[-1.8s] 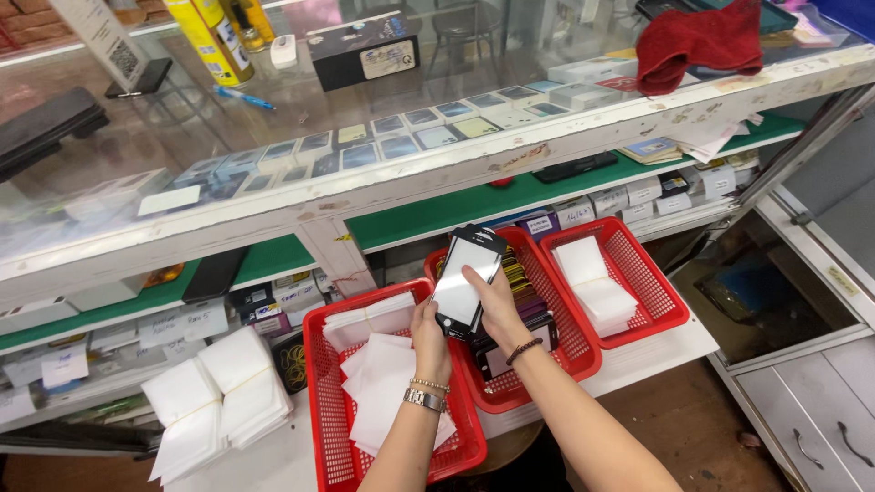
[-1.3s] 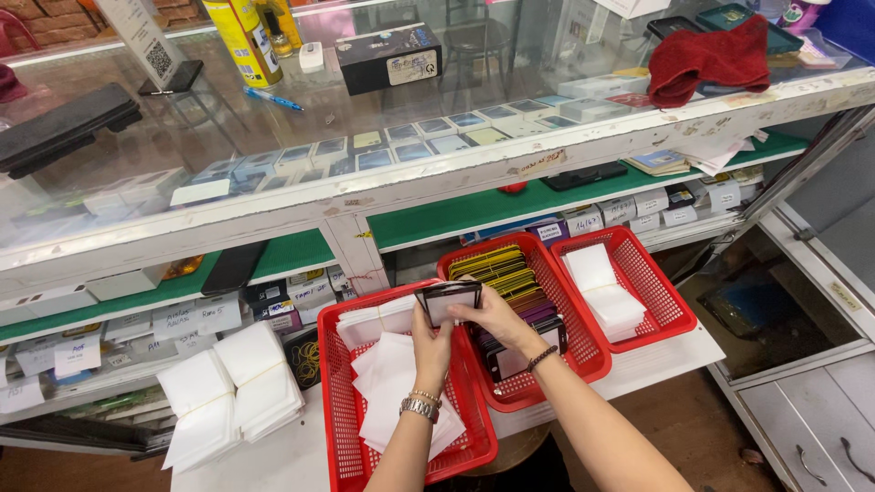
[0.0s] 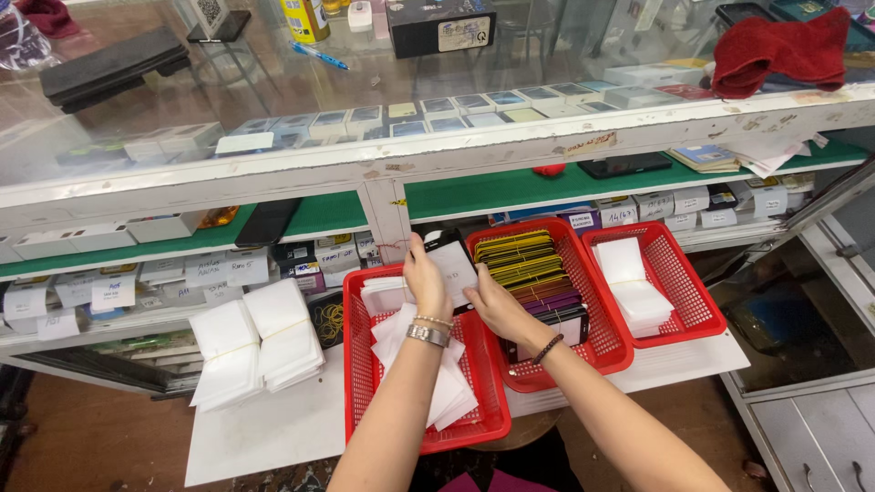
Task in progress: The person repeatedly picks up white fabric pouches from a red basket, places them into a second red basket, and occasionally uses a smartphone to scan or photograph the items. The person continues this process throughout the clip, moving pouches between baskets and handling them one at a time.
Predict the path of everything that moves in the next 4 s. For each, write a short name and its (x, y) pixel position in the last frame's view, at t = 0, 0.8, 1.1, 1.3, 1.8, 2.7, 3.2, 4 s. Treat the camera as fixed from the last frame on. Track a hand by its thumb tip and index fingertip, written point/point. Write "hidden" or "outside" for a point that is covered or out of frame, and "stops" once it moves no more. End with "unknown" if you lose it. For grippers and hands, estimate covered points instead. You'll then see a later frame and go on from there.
stack of black phone screen panels: (450, 271) (385, 310) (378, 335) (380, 337) (384, 346) (410, 352) (401, 355) (511, 341)
rubber band: hidden hidden hidden hidden hidden (462, 286) (440, 324) hidden
left hand: (413, 231)/(435, 235) (376, 273)/(384, 275) (371, 306)/(382, 308) (376, 310)/(391, 311) (387, 323)/(406, 315) (414, 331)/(440, 324) (407, 350)/(419, 342) (514, 298)/(535, 331)
right hand: (467, 291)/(477, 265) (387, 346)/(398, 316) (427, 306)/(430, 301) (446, 306)/(444, 305) (449, 314)/(446, 306) (482, 268)/(470, 257) (441, 326)/(427, 323) (524, 310)/(515, 298)

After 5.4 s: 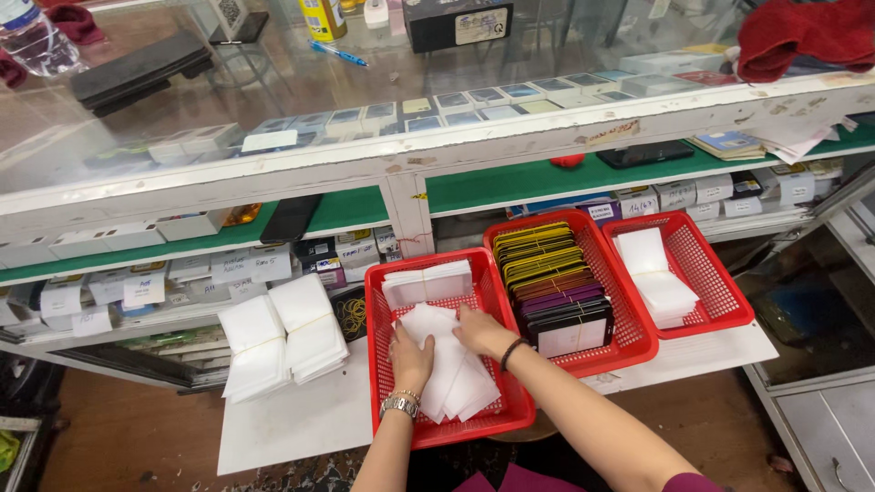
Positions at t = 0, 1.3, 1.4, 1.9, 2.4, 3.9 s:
bundle of filled white pouches: (427, 283) (422, 295) (415, 289) (427, 308) (423, 333) (424, 308)
left hand: (432, 335)/(394, 318) (420, 276)/(410, 292) (419, 267)/(413, 278) (419, 287)/(438, 293) (422, 327)/(447, 324) (417, 301)/(406, 292)
right hand: (450, 328)/(463, 302) (439, 299)/(446, 279) (434, 300)/(442, 281) (436, 293)/(432, 282) (448, 262)/(447, 271) (452, 310)/(453, 297)

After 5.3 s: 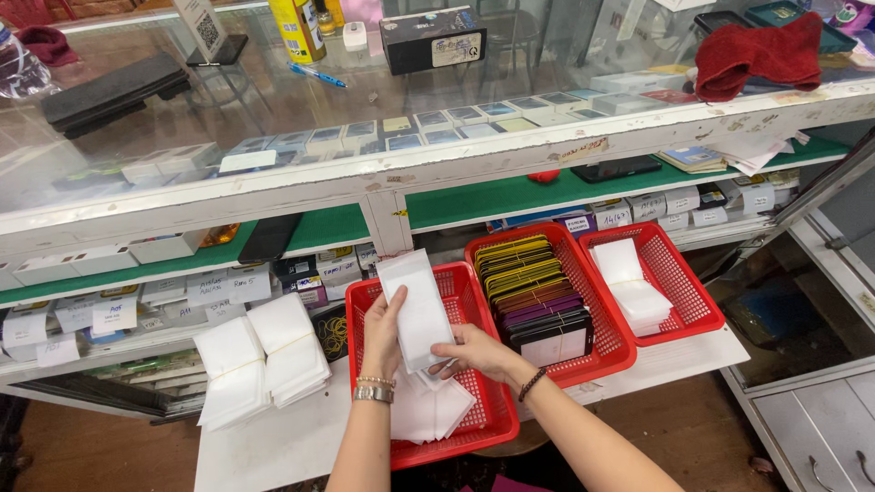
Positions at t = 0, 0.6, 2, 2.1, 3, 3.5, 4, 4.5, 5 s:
black phone screen panel: hidden (441, 324) (532, 281) stops
black phone screen panel: hidden hidden (419, 328) (423, 329) (409, 299) (450, 279) (455, 294) (447, 321) (530, 252)
bunch of empty white pouches: hidden (433, 336) (379, 352) (375, 346) (400, 324) (449, 342) (415, 319) (435, 337) (420, 358)
left hand: (406, 292)/(411, 289) (445, 316)/(446, 322) (359, 336)/(313, 304) (357, 336)/(326, 308) (378, 287)/(383, 280) (429, 310)/(434, 313) (431, 293)/(431, 292) (454, 296)/(451, 301) (424, 322)/(404, 293)
right hand: (435, 350)/(429, 348) (460, 297)/(459, 290) (436, 342)/(442, 303) (432, 329)/(437, 316) (446, 302)/(443, 298) (461, 270)/(455, 266) (451, 292)/(446, 298) (458, 281)/(458, 275) (568, 229)/(567, 233)

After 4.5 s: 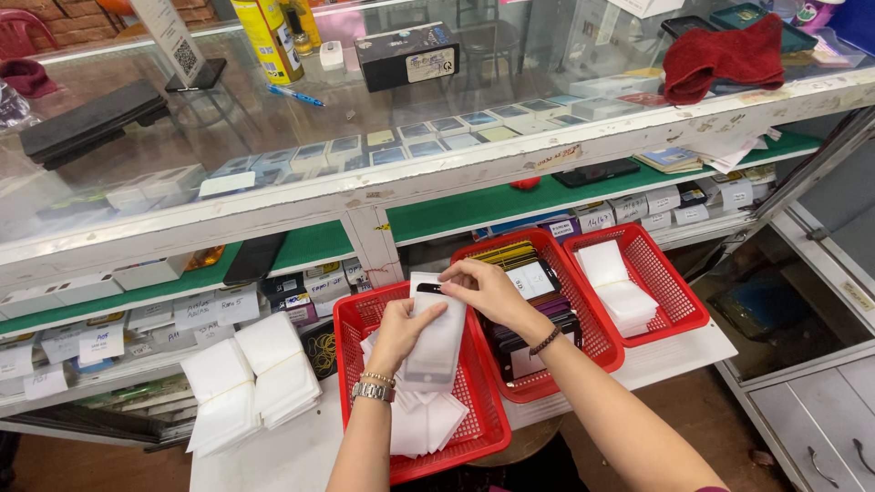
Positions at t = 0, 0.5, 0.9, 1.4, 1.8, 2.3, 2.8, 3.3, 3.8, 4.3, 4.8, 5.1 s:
black phone screen panel: (435, 332) (517, 258) (505, 283) (524, 280) (524, 280) (524, 280) (524, 280) (524, 280) (524, 280) (524, 280) hidden hidden
black phone screen panel: hidden hidden hidden (406, 347) (409, 344) (413, 283) (410, 281) (426, 281) (432, 324) (518, 270) stops
bunch of empty white pouches: (427, 348) (413, 370) (386, 387) (377, 384) (382, 373) (359, 339) (423, 346) (444, 351) (425, 357) (393, 361) (366, 376) (358, 378)
left hand: (443, 306)/(441, 311) (415, 333)/(394, 305) (374, 354)/(373, 345) (366, 358)/(370, 351) (368, 347)/(373, 340) (349, 293)/(343, 307) (398, 301)/(396, 292) (425, 307)/(432, 312) (432, 307)/(435, 316) (380, 325)/(347, 291) (356, 339)/(355, 334) (346, 345)/(348, 342)
right hand: (447, 291)/(447, 284) (554, 233)/(553, 237) (509, 269)/(517, 250) (411, 379)/(426, 329) (410, 356)/(418, 323) (427, 289)/(422, 279) (439, 260)/(436, 259) (436, 270)/(428, 278) (440, 280)/(441, 278) (553, 250)/(559, 243) (407, 368)/(436, 349) (412, 378)/(431, 331)

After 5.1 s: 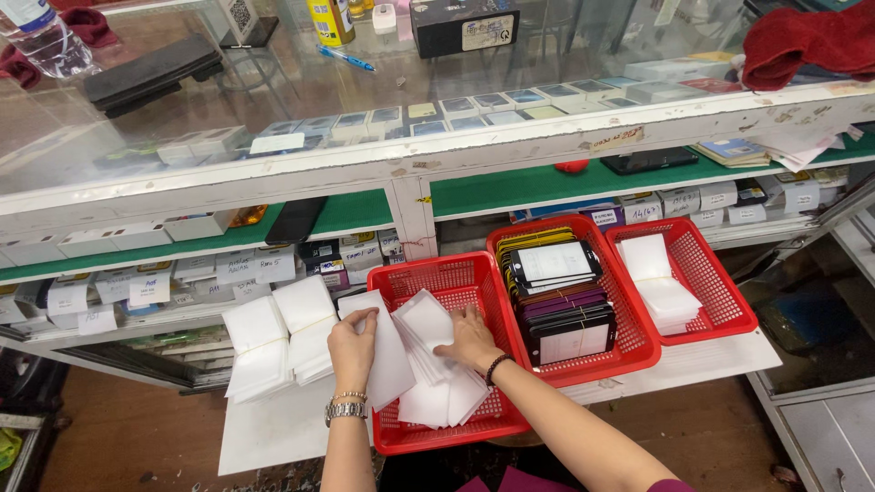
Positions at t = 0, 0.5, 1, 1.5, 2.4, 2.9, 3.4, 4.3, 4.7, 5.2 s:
black phone screen panel: (428, 328) (424, 284) (435, 295) (456, 270) (457, 286) (474, 321) (546, 231) (557, 265) stops
bunch of empty white pouches: (383, 347) (393, 353) (433, 315) (433, 312) (447, 333) (422, 330) (435, 335) (418, 345) (388, 336) (386, 344)
left hand: (374, 314)/(375, 311) (366, 298)/(388, 312) (429, 280)/(433, 281) (411, 265)/(423, 278) (444, 275)/(448, 277) (475, 310)/(471, 315) (449, 312)/(446, 316) (405, 291)/(417, 304) (367, 316)/(328, 285) (366, 320)/(373, 309)
right hand: (434, 353)/(456, 309) (449, 291)/(451, 285) (466, 305)/(472, 302) (480, 296)/(486, 296) (482, 317)/(483, 321) (479, 284)/(479, 275) (582, 212)/(579, 212) (455, 263)/(455, 253) (427, 344)/(448, 302) (435, 345)/(451, 310)

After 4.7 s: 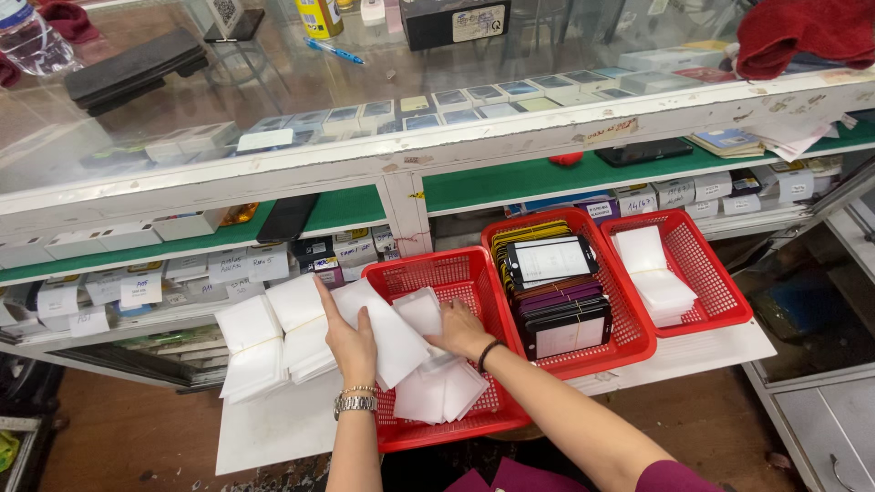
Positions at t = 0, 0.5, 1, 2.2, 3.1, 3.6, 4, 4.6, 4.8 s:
black phone screen panel: (421, 318) (430, 325) (454, 334) (453, 321) (544, 256) stops
bunch of empty white pouches: (384, 332) (382, 341) (406, 318) (421, 316) (435, 290) (430, 349) (437, 365) (442, 380) (442, 380)
left hand: (362, 313)/(322, 282) (362, 317)/(369, 305) (432, 300)/(417, 290) (467, 307)/(455, 316) (430, 276)/(415, 258) (407, 291)/(392, 276) (414, 330)/(395, 304) (427, 333)/(394, 295) (455, 313)/(438, 262)
right hand: (424, 339)/(444, 297) (431, 340)/(447, 305) (452, 314)/(447, 303) (485, 278)/(484, 274) (452, 276)/(451, 260) (423, 370)/(423, 335) (437, 341)/(451, 312) (443, 302)/(447, 297) (450, 294)/(449, 287)

